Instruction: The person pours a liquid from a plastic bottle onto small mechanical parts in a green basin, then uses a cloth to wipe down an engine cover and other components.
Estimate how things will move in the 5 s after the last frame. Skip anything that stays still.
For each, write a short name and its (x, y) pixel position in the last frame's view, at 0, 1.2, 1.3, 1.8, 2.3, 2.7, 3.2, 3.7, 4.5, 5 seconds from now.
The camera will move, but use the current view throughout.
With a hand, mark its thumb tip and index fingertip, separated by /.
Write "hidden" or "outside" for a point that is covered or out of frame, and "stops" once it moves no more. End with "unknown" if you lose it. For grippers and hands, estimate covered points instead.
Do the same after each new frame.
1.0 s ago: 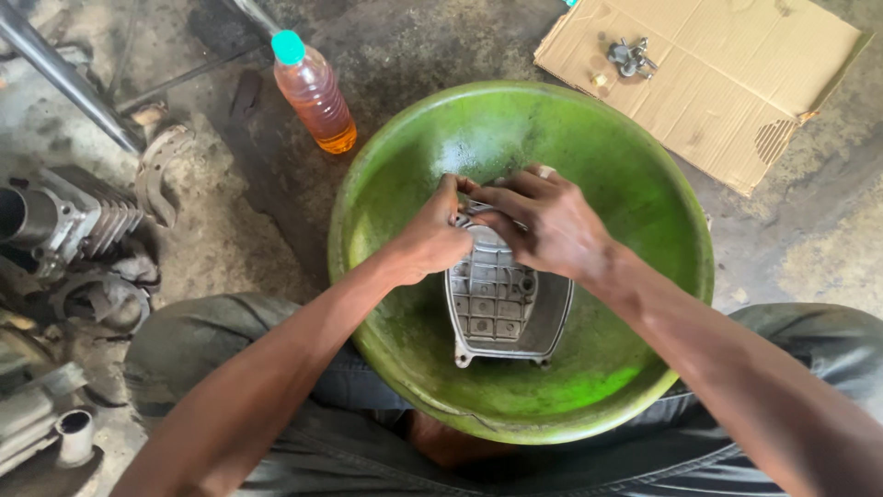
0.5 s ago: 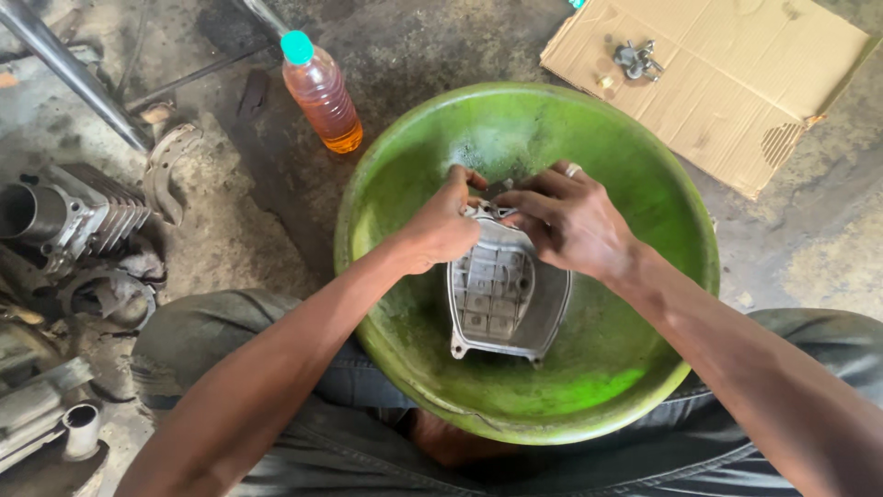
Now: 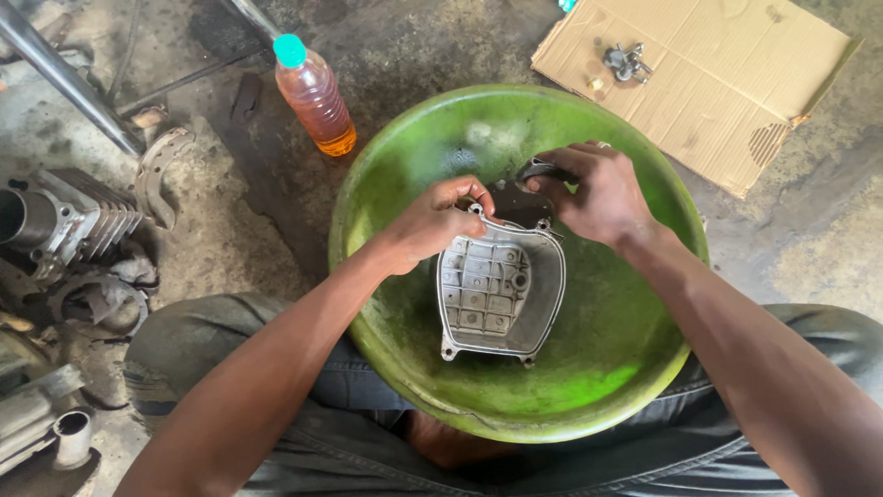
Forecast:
silver metal engine cover: (498, 287) (488, 287) (486, 282) (481, 278) (483, 280) (485, 280) (479, 279) (487, 284) stops
small dark cleaning brush: (542, 174) (550, 181) (544, 172) (553, 198) (537, 195) (555, 197) (531, 189) (510, 195) (504, 210) (513, 198)
left hand: (480, 231)/(487, 218) (489, 243)/(483, 221) (484, 237)/(476, 222) (472, 230)/(461, 223) (470, 233)/(461, 228) (472, 233)/(462, 227) (499, 230)/(495, 204) (485, 227)/(473, 221) (478, 231)/(473, 211) (482, 227)/(482, 217)
right hand: (537, 185)/(538, 166) (545, 189)/(539, 172) (541, 184)/(530, 171) (561, 196)/(545, 195) (547, 199)/(536, 192) (560, 194)/(547, 188) (528, 197)/(536, 187) (507, 210)/(513, 199) (508, 223)/(503, 207) (519, 214)/(506, 210)

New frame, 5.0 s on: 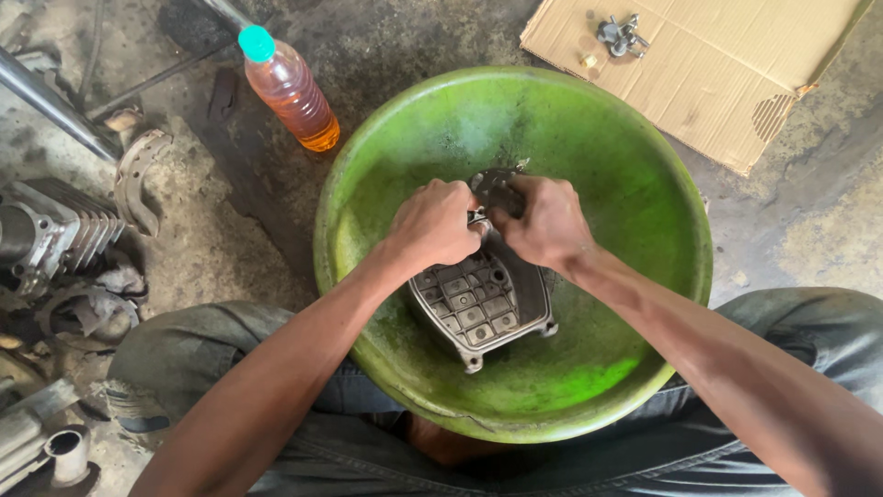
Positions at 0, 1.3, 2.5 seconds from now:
small dark cleaning brush: (504, 200) (485, 175) (488, 180)
right hand: (510, 216)/(497, 213) (488, 212)/(504, 206) (501, 201)/(492, 170)

